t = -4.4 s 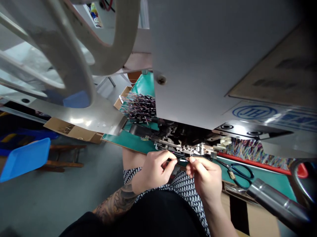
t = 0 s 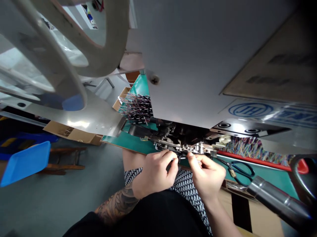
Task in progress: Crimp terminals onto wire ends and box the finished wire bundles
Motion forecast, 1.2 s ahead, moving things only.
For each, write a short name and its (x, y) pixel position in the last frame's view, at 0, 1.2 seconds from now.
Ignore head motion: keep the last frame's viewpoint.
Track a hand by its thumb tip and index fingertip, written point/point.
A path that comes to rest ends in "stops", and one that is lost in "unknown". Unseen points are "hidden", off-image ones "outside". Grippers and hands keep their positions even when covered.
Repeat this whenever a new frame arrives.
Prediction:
short black multi-core cable: (181, 157) (178, 168)
left hand: (175, 159)/(176, 163) (176, 170)/(178, 172)
right hand: (190, 153)/(190, 164) (190, 164)/(190, 164)

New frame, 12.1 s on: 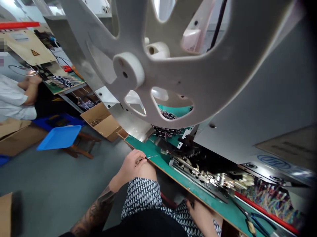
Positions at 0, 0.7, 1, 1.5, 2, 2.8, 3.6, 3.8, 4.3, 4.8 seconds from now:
short black multi-core cable: (148, 159) (182, 187) (182, 189) (189, 190) (193, 189) (194, 180) (193, 183) (193, 184) (193, 188) (194, 181)
left hand: (146, 159)/(146, 161) (183, 183)/(182, 185) (184, 191)/(183, 190) (184, 188)/(183, 191) (189, 189)/(186, 194) (187, 179)/(190, 183) (191, 183)/(186, 189) (191, 184)/(185, 188) (191, 187)/(186, 191) (187, 181)/(187, 184)
right hand: (180, 198)/(179, 194) (186, 194)/(180, 197) (186, 193)/(182, 198) (199, 205)/(196, 195) (204, 187)/(196, 188) (205, 177)/(199, 192) (203, 183)/(198, 182) (204, 185)/(201, 186) (205, 185)/(201, 192) (204, 179)/(199, 191)

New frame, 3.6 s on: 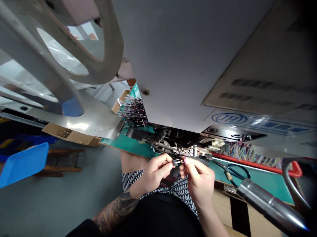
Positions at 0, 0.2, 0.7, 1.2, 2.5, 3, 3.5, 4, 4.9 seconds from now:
left hand: (174, 163)/(171, 169) (174, 163)/(170, 169) (175, 166)/(172, 171) (172, 162)/(172, 165) (172, 161)/(172, 166) (172, 159)/(173, 164) (170, 162)/(169, 167) (171, 159)/(172, 161) (169, 164)/(169, 170)
right hand: (185, 159)/(181, 159) (186, 161)/(184, 161) (186, 160)/(185, 167) (185, 155)/(183, 167) (183, 154)/(183, 167) (183, 152)/(184, 168) (179, 159)/(179, 167) (184, 154)/(184, 167) (179, 160)/(181, 174)

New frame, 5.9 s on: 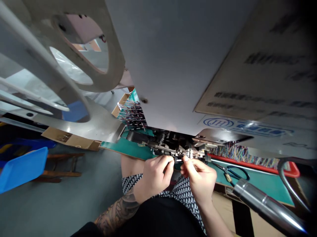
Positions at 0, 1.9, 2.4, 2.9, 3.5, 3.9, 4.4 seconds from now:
short black multi-core cable: hidden hidden hidden hidden (132, 139) (138, 166) (173, 173)
right hand: (184, 156)/(182, 164) (295, 147)/(297, 144) unknown

